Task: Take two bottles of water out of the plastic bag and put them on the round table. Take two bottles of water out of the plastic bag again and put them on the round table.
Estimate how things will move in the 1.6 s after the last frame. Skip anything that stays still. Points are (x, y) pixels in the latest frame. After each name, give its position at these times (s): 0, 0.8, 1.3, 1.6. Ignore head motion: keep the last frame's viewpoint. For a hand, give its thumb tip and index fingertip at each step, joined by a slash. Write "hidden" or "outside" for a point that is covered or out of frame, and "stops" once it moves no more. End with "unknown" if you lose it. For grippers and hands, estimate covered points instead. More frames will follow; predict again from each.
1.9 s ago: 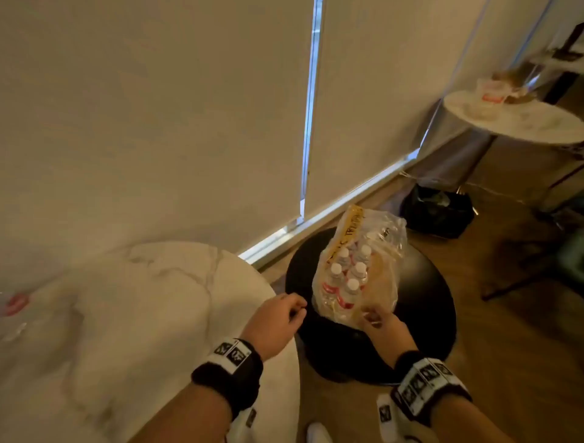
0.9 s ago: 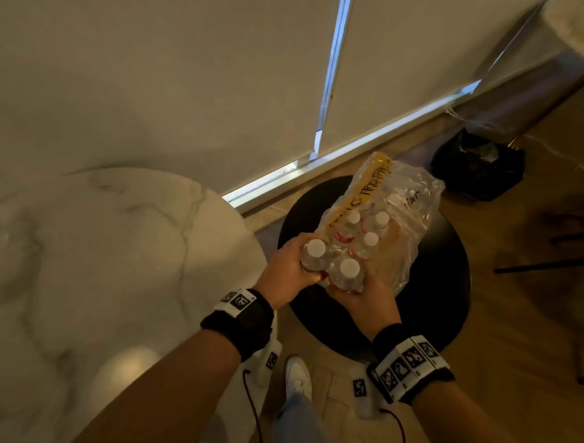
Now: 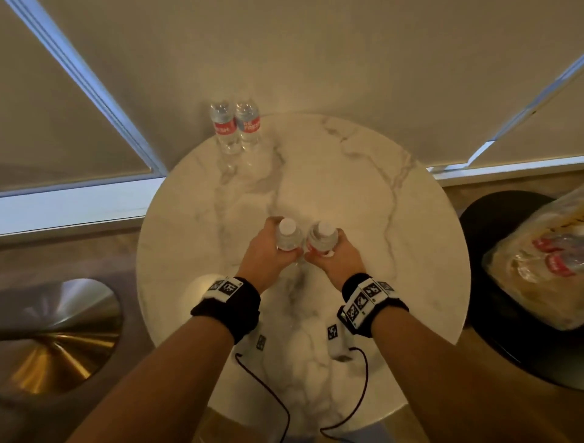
small water bottle with red label: (288, 237) (328, 236) hidden hidden
small water bottle with red label: (321, 238) (353, 242) hidden hidden
small water bottle with red label: (550, 243) (550, 243) (546, 239) (567, 241)
small water bottle with red label: (561, 263) (561, 263) (561, 264) (577, 268)
left hand: (304, 249)/(288, 224) (523, 269)/(513, 263) (553, 253)/(548, 243) outside
right hand: (304, 255)/(322, 235) (552, 279)/(557, 283) (547, 259)/(554, 263) (563, 265)/(572, 261)

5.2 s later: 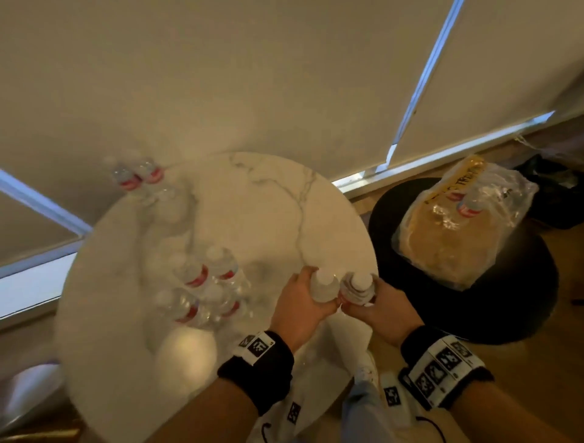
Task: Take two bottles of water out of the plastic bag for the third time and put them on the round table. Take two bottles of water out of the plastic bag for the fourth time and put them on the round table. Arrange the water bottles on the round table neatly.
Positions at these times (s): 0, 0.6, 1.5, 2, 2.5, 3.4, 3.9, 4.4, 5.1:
small water bottle with red label: (324, 286) (187, 342) stops
small water bottle with red label: (357, 288) (221, 332) stops
small water bottle with red label: (450, 200) (450, 200) (450, 200) (450, 203) (450, 206) (373, 285) (237, 381) (240, 385) (240, 385)
small water bottle with red label: (466, 210) (466, 210) (466, 210) (469, 208) (475, 251) (420, 288) (270, 366) stops
left hand: (344, 301)/(325, 275) (205, 351)/(184, 330) (390, 305)/(379, 314) (452, 216)/(444, 218) (480, 194)/(455, 201) (400, 298)/(383, 266) (244, 406)/(227, 367) (195, 417)/(183, 392) (184, 269)/(188, 249)
right hand: (341, 307)/(350, 280) (205, 354)/(223, 327) (426, 270)/(431, 278) (458, 198)/(454, 209) (474, 249)/(472, 230) (417, 297)/(419, 270) (241, 400)/(249, 355) (272, 368)/(262, 328) (203, 249)/(214, 240)

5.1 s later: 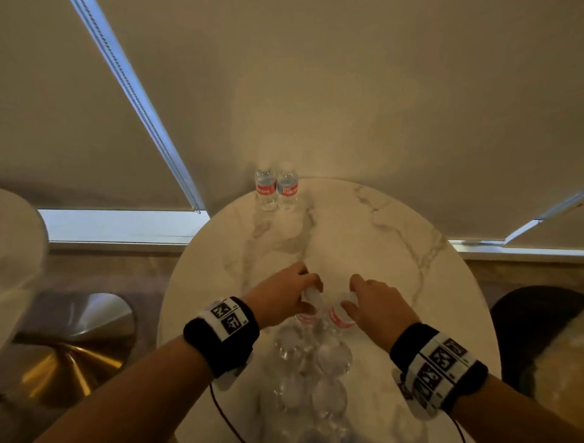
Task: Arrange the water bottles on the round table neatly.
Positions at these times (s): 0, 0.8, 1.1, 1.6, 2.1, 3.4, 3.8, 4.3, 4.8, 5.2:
small water bottle with red label: (308, 309) (311, 185) (310, 184) stops
small water bottle with red label: (343, 312) (331, 185) (331, 184) stops
small water bottle with red label: (290, 343) (290, 343) (290, 343) (290, 343) (292, 333) (266, 203) (263, 198) stops
small water bottle with red label: (333, 356) (333, 356) (333, 356) (333, 356) (330, 342) (288, 203) (286, 197) stops
small water bottle with red label: (290, 391) (290, 391) (290, 391) (290, 391) (290, 391) (290, 391) (290, 391) (292, 381) (320, 226) (312, 199)
small water bottle with red label: (328, 397) (328, 397) (328, 397) (328, 397) (328, 397) (328, 397) (328, 397) (331, 372) (345, 218) (332, 198)
left hand: (314, 311)/(320, 288) (315, 173)/(314, 163) (313, 173)/(310, 157) (289, 249)/(292, 243) (296, 339)/(298, 317) (262, 198)/(252, 180) (294, 356)/(296, 341) (302, 403)/(305, 380) (327, 219)/(330, 210) (317, 192)/(321, 184)
right hand: (342, 300)/(352, 293) (334, 170)/(335, 162) (333, 172)/(335, 158) (345, 267)/(346, 259) (331, 345)/(333, 332) (292, 206)/(301, 191) (322, 363)/(322, 351) (336, 383)/(334, 362) (350, 209)/(349, 199) (336, 190)/(334, 181)

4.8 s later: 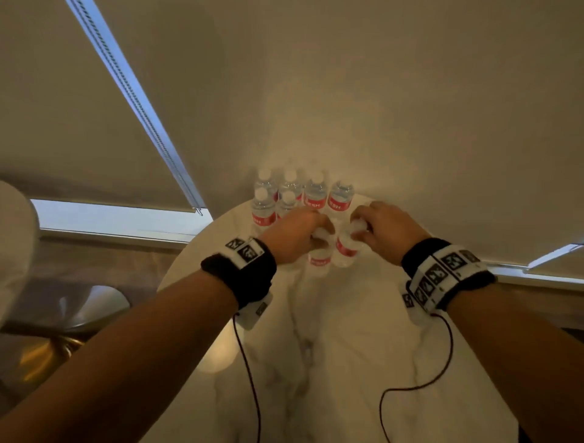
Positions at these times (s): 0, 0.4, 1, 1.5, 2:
small water bottle with red label: (319, 248) (315, 215) stops
small water bottle with red label: (349, 241) (337, 216) stops
small water bottle with red label: outside outside outside outside (361, 422)
left hand: (327, 244)/(332, 232) (320, 209)/(325, 200) (309, 259)/(309, 247) outside outside
right hand: (354, 234)/(354, 222) (341, 208)/(340, 197) (351, 270)/(353, 257) outside outside

